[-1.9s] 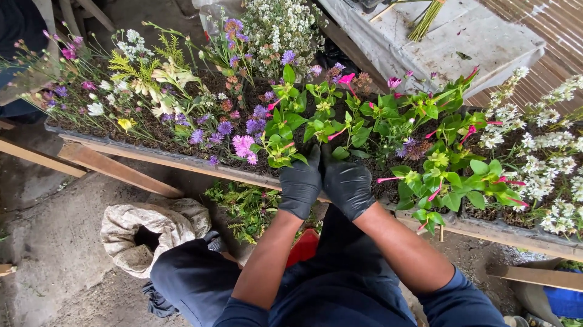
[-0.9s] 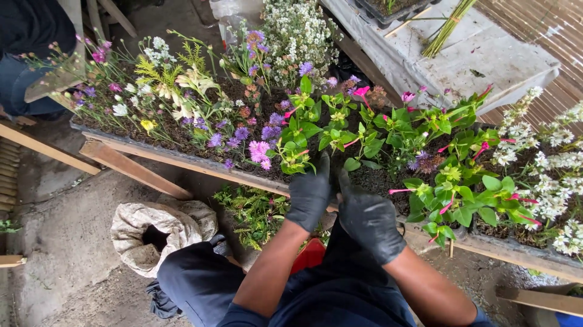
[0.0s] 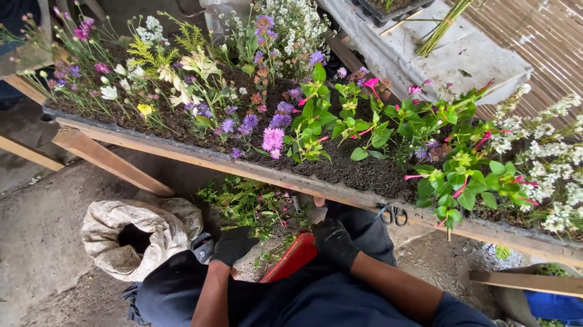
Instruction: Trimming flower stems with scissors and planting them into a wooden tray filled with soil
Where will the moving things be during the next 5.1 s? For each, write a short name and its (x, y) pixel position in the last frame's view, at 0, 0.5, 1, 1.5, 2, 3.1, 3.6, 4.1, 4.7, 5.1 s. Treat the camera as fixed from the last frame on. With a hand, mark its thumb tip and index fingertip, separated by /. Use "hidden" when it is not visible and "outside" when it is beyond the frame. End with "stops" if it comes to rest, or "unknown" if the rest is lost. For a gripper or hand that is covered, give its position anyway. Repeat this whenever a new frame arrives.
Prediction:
leafy sprig with pink flower: hidden hidden hidden (225, 176) (225, 176) (225, 176) (239, 182) (242, 182) (226, 179) (203, 186)
left hand: (257, 243)/(252, 226) (212, 214)/(211, 212) (164, 207)/(158, 206) (150, 206)/(148, 208) (161, 205)/(154, 204) (162, 205)/(152, 203) (170, 209)/(157, 206) (168, 206)/(156, 206) (178, 212)/(172, 210) (182, 219)/(182, 219)
right hand: (316, 231)/(311, 218) (314, 240)/(316, 233) (280, 233)/(282, 231) (254, 221)/(260, 219) (231, 208)/(237, 199) (231, 204)/(234, 202) (244, 203)/(254, 203) (247, 201)/(256, 200) (242, 203)/(246, 202) (226, 219)/(230, 217)

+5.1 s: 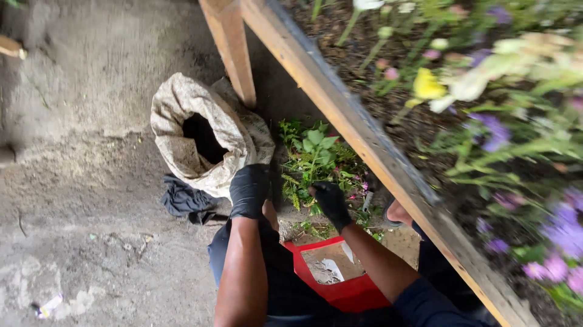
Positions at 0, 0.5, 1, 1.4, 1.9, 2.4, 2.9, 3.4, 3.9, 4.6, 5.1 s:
leafy sprig with pink flower: (316, 150) (396, 236) outside outside outside outside outside outside outside outside outside
left hand: (272, 169)/(270, 167) (371, 241)/(365, 226) outside/(458, 309) outside outside outside outside outside/(567, 323) outside outside outside
right hand: (307, 189)/(311, 187) (361, 253)/(367, 246) outside outside outside outside outside outside outside outside outside

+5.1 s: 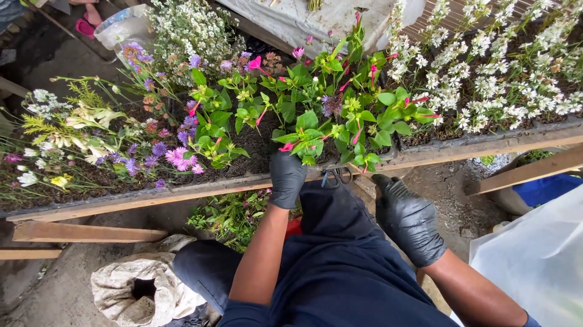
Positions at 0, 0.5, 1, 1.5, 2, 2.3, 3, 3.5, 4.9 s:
leafy sprig with pink flower: (305, 138) (311, 134) (311, 131) (301, 124) (308, 130) (303, 132) (307, 134) (299, 128) (312, 135)
left hand: (312, 149)/(305, 143) (312, 144)/(305, 136) (316, 145)/(311, 137) (319, 145)/(316, 135) (322, 149)/(310, 136) (320, 148)/(311, 135) (314, 148)/(302, 133) (316, 145)/(307, 137) (316, 148)/(313, 143)
right hand: (377, 195)/(377, 180) (367, 188)/(363, 171) (366, 187)/(362, 174) (368, 190)/(361, 173) (372, 188)/(367, 179) (382, 186)/(377, 177) (372, 181)/(365, 173) (353, 173)/(350, 168) (371, 179)/(368, 167)

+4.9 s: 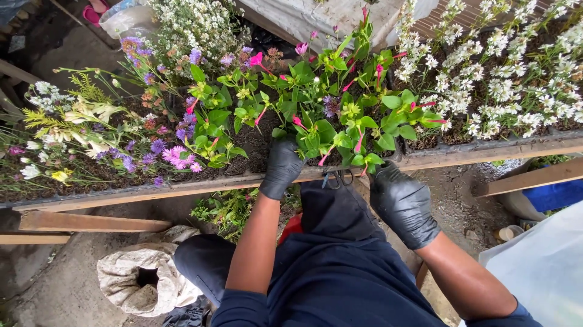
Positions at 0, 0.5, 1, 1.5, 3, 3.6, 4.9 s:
thin wooden stick: hidden hidden (343, 164) (343, 176) (345, 180) (357, 176) (348, 178)
left hand: (320, 147)/(317, 142) (299, 155)/(296, 143) (334, 167)/(306, 157) (319, 159)/(308, 152) (308, 157)/(303, 153) (318, 159)/(312, 158) (309, 157)/(305, 156)
right hand: (374, 183)/(371, 171) (372, 188)/(368, 176) (355, 193)/(353, 181) (358, 208)/(355, 191) (373, 200)/(365, 184) (368, 189)/(360, 172) (362, 205)/(356, 187)

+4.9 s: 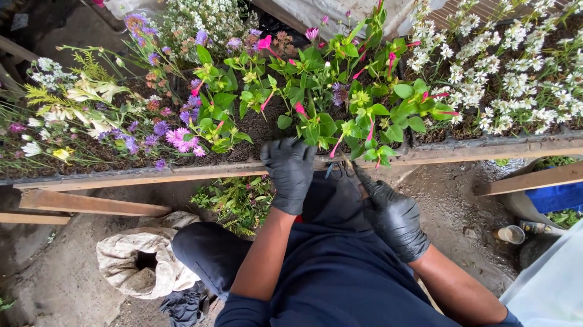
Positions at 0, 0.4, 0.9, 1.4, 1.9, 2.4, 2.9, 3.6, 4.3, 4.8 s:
thin wooden stick: (352, 170) (361, 174) (357, 168) (350, 180) (332, 168) (320, 168) (302, 139) (304, 140) (303, 134) (271, 138)
left hand: (313, 148)/(309, 146) (311, 142)/(307, 136) (300, 155)/(299, 153) (235, 201)/(235, 198) (294, 175)/(287, 166) (296, 171)/(288, 153) (308, 175)/(299, 154) (306, 173)/(296, 152) (307, 173)/(297, 154) (283, 175)/(264, 156)
right hand: (365, 198)/(360, 179) (371, 185)/(368, 175) (374, 193)/(374, 187) (369, 198)/(365, 189) (358, 200)/(346, 183) (344, 195)/(336, 175) (322, 127)/(333, 139) (306, 136)/(313, 125) (302, 129)/(315, 122) (276, 129)/(294, 124)

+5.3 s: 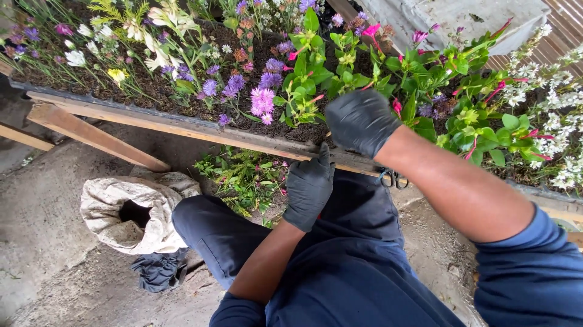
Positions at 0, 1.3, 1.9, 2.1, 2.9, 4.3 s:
thin wooden stick: (328, 135) (302, 215) hidden hidden (239, 206) (245, 204)
left hand: (333, 166)/(324, 145) (261, 209)/(249, 199) (180, 193)/(177, 197) (171, 192)/(167, 193) (158, 187)/(154, 189) (161, 191)/(147, 190)
right hand: (335, 123)/(349, 124) (321, 212)/(319, 207) (280, 191)/(281, 189) (278, 192)/(281, 191) (242, 209)/(247, 210) (226, 186)/(235, 187)

